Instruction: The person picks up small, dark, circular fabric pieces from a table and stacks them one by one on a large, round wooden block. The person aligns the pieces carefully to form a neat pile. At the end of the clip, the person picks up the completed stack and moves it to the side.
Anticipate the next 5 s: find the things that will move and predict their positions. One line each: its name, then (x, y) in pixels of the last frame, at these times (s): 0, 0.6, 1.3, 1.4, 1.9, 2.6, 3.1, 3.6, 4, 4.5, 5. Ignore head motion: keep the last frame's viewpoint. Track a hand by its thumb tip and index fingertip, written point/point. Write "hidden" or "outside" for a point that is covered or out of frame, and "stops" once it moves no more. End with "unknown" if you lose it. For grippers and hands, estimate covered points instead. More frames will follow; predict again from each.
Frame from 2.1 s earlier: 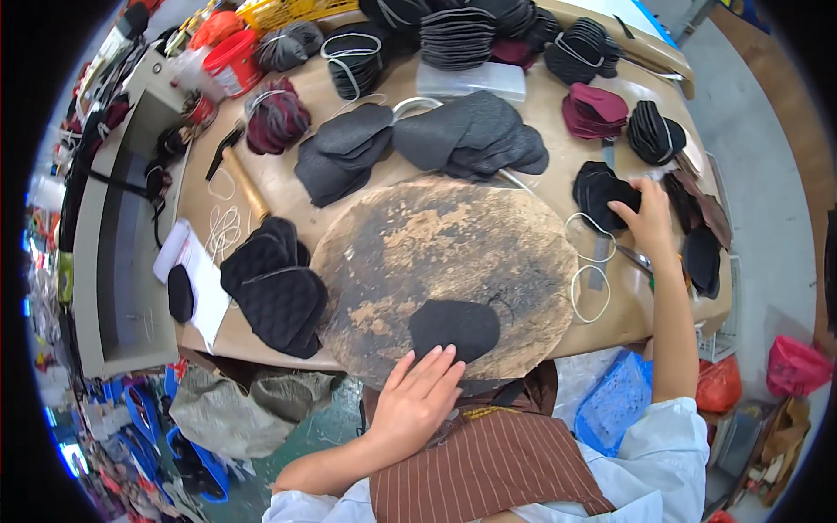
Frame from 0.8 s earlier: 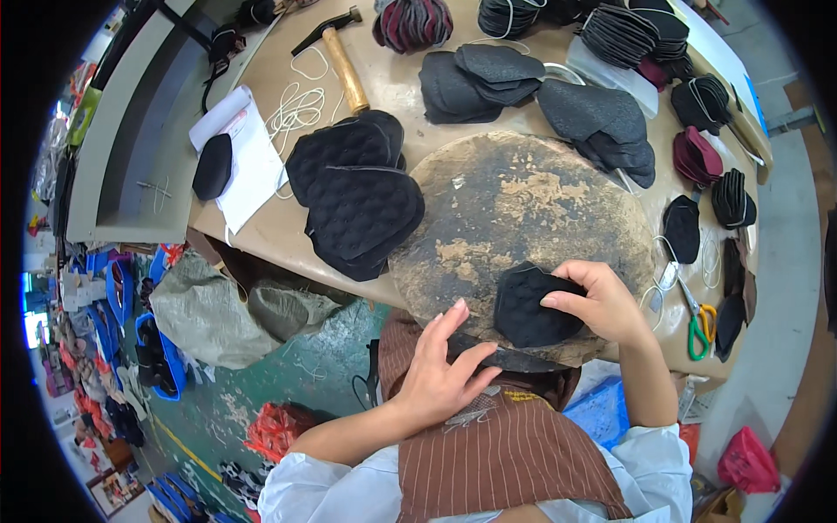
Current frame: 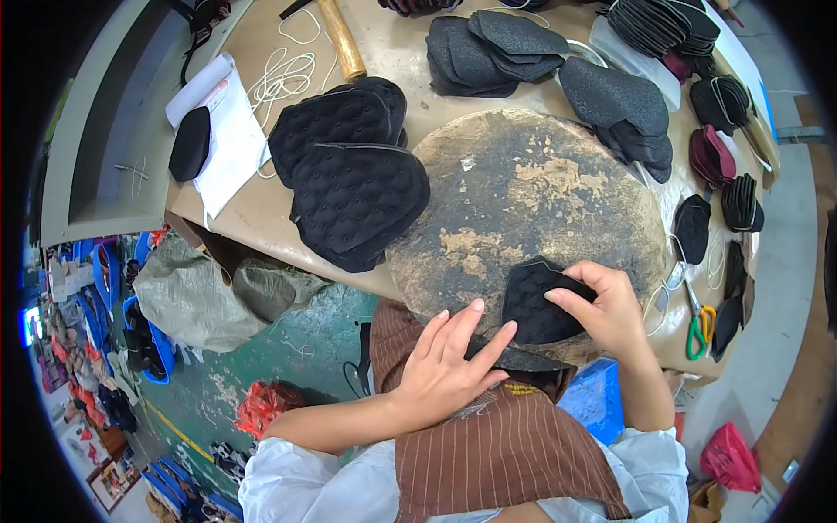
black quilted fabric piece: (545, 303) (537, 307) (482, 274) (376, 192) (346, 172) stops
black quilted fabric piece: (692, 228) (692, 228) (692, 228) (692, 228) (692, 228) (686, 226) (708, 291) (615, 315) (538, 299) stops
dark grey smooth piece: (519, 33) (519, 33) (519, 33) (519, 33) (529, 38) (523, 37) (534, 129) (534, 265) (534, 265) (534, 265) hidden
left hand: (497, 375)/(513, 330) (525, 384)/(539, 301) (460, 278)/(402, 185) (366, 195)/(308, 133) (520, 61)/(518, 40) (513, 54)/(512, 39) (541, 131)/(539, 120) (494, 371)/(504, 327) (493, 371)/(498, 328) (493, 375)/(502, 323) (515, 379)/(525, 290)
right hand: (552, 296)/(559, 287) (568, 296)/(584, 300) (579, 323)/(592, 299) (603, 309)/(613, 286) (629, 311)/(629, 303) (683, 241)/(706, 224) (717, 297)/(725, 284) (629, 297)/(635, 284) (548, 282)/(551, 273) stops

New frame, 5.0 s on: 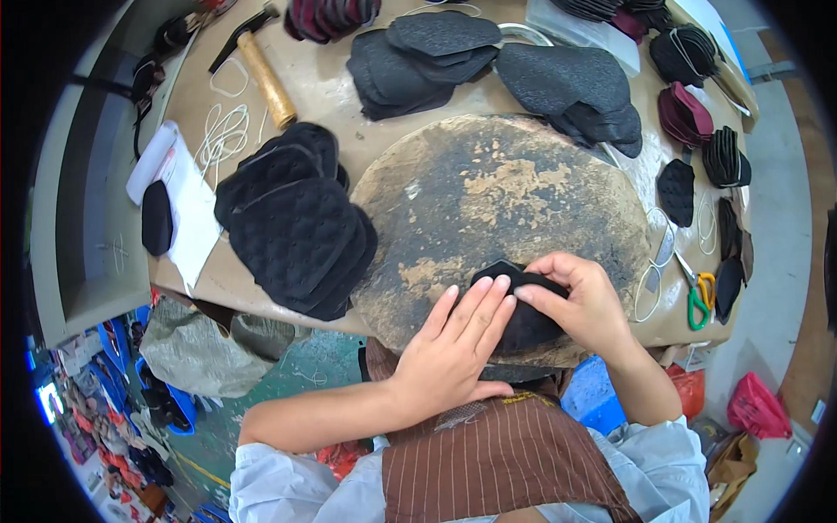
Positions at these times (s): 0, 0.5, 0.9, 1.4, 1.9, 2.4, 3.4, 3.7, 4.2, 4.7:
black quilted fabric piece: (521, 311) (506, 314) (508, 298) (308, 246) (346, 292) stops
black quilted fabric piece: (676, 192) (676, 192) (676, 192) (676, 192) (676, 192) (671, 187) (527, 321) stops
dark grey smooth piece: (445, 33) (445, 33) (445, 33) (445, 33) (447, 32) (426, 9) (504, 277) (504, 277) hidden hidden
left hand: (508, 390)/(502, 302) (500, 403)/(515, 319) (509, 347)/(507, 269) (291, 196)/(261, 150) (436, 54)/(433, 40) (412, 0)/(400, 6) (490, 389)/(492, 352) (485, 389)/(489, 356) (480, 381)/(490, 345) (495, 394)/(498, 328)
right hand: (527, 290)/(530, 281) (548, 297)/(560, 303) (550, 294)/(565, 293) (588, 317)/(597, 303) (658, 278)/(655, 274) (677, 185)/(692, 180) (524, 311)/(527, 295) (521, 311)/(525, 292) (518, 302)/(527, 293) (544, 307)/(553, 300)

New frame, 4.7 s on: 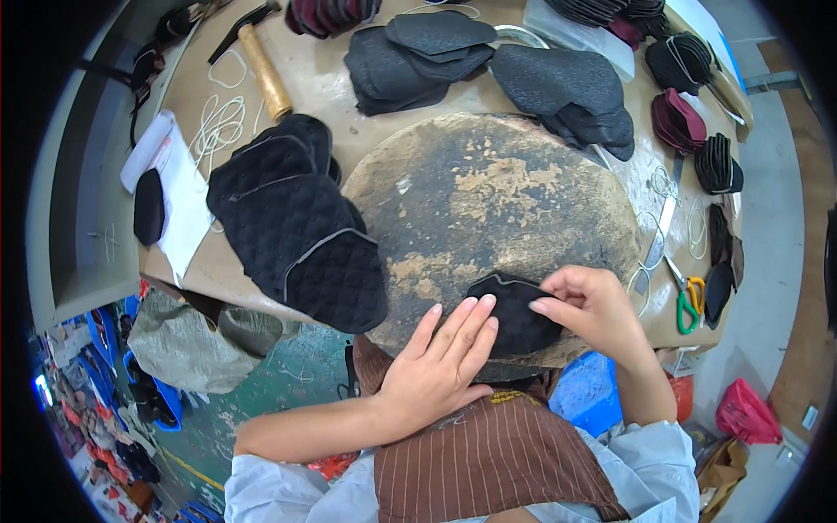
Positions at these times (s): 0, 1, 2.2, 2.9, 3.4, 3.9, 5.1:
black quilted fabric piece: (514, 314) (511, 310) (262, 264) hidden hidden hidden hidden
stack of black quilted pieces: (294, 235) (294, 235) (296, 264) (322, 263) (338, 271) (358, 275) (361, 255)
left hand: (481, 393)/(486, 325) (509, 389)/(533, 320) (246, 308)/(253, 259) (344, 302)/(277, 279) (308, 276)/(281, 240) (338, 283)/(295, 250) (333, 287)/(305, 219)
right hand: (533, 305)/(542, 299) (543, 300)/(556, 298) (354, 243)/(350, 221) (370, 318)/(328, 216) (397, 307)/(363, 266) (431, 326)/(416, 268) (416, 304)/(385, 246)

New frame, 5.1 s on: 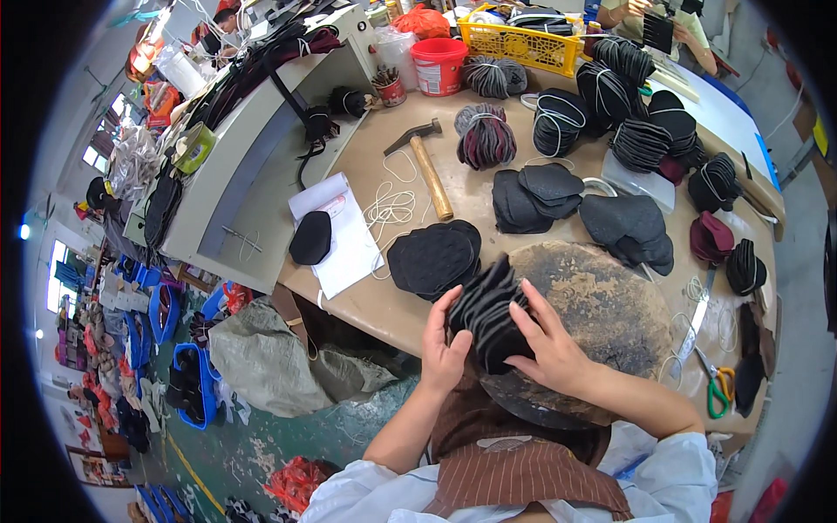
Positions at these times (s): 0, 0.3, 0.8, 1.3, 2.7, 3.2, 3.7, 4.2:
stack of black quilted pieces: (489, 315) (492, 312) (493, 314) (502, 321) (521, 330) (436, 257) (449, 277) (546, 331)
stack of black quilted pieces: (433, 258) (433, 258) (433, 258) (433, 258) (433, 258) (445, 278) (456, 296) hidden
left hand: (468, 330)/(454, 288) (454, 315)/(449, 289) (449, 310)/(452, 288) (458, 305)/(479, 295) (529, 365)/(498, 294) (409, 243)/(394, 236) (433, 288)/(418, 269) (531, 385)/(519, 289)
right hand: (512, 360)/(511, 306) (513, 355)/(539, 290) (514, 358)/(516, 329) (518, 350)/(497, 277) (528, 371)/(530, 277) (429, 242)/(444, 216) (456, 277)/(453, 240) (560, 394)/(592, 288)

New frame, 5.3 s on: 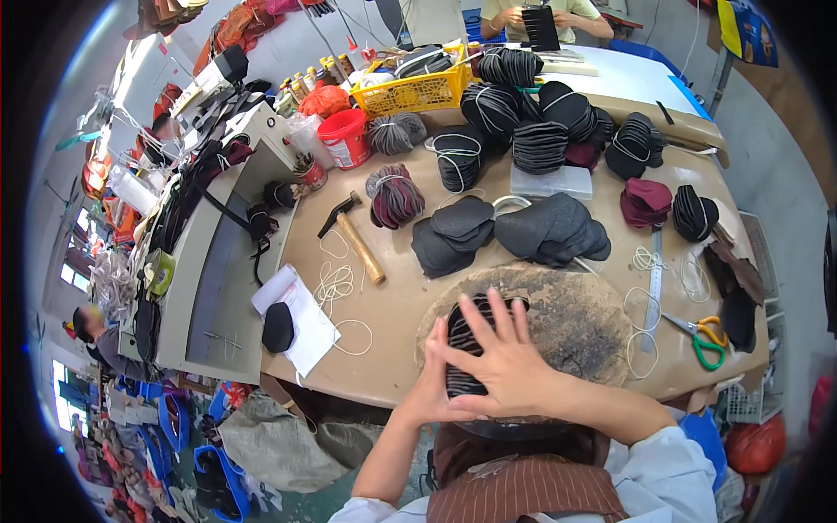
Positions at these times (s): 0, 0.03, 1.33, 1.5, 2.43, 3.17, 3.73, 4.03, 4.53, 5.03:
stack of black quilted pieces: (479, 343) (479, 342) (494, 368) (498, 376) (499, 356) (507, 371) (507, 374) stops
left hand: (485, 419)/(443, 323) (486, 416)/(442, 321) (501, 417)/(448, 320) (497, 422)/(453, 323) (511, 394)/(481, 320) (512, 420)/(467, 336) (505, 424)/(460, 340) (502, 424)/(460, 341) unknown
right hand: (454, 405)/(442, 338) (456, 397)/(445, 328) (495, 421)/(508, 327) (514, 433)/(517, 338) (515, 395)/(502, 303) (541, 415)/(546, 355) (544, 416)/(548, 399) (539, 423)/(544, 415) (534, 425)/(530, 404) (526, 428)/(521, 382)

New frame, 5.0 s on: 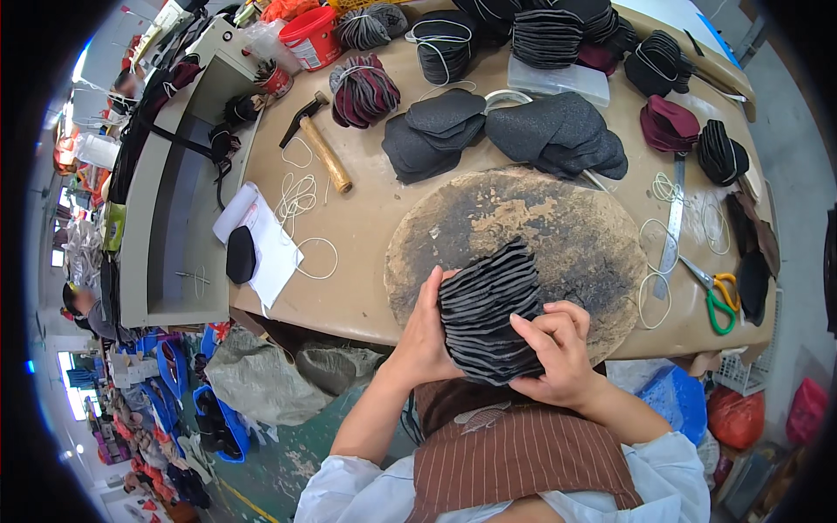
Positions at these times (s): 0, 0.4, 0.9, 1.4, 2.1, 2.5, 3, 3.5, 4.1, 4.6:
stack of black quilted pieces: (490, 314) (491, 311) (490, 312) (490, 312) (486, 314) (485, 316) (507, 318) (510, 309) (496, 332) (417, 238)
black quilted fabric piece: hidden hidden hidden hidden hidden (485, 256) (356, 226) (344, 227) stops
left hand: (489, 363)/(437, 265) (491, 363)/(436, 264) (491, 363)/(436, 264) (491, 362)/(436, 265) (490, 368)/(435, 264) (458, 333)/(446, 238) (327, 219)/(315, 207) (511, 388)/(443, 260) (495, 364)/(455, 281) (394, 245)/(358, 221)
right hand: (515, 374)/(512, 322) (514, 372)/(510, 326) (509, 372)/(510, 323) (500, 368)/(505, 309) (507, 364)/(498, 281) (509, 363)/(498, 285) (525, 360)/(527, 264) (527, 353)/(528, 241) (514, 369)/(509, 272) (730, 143)/(738, 140)

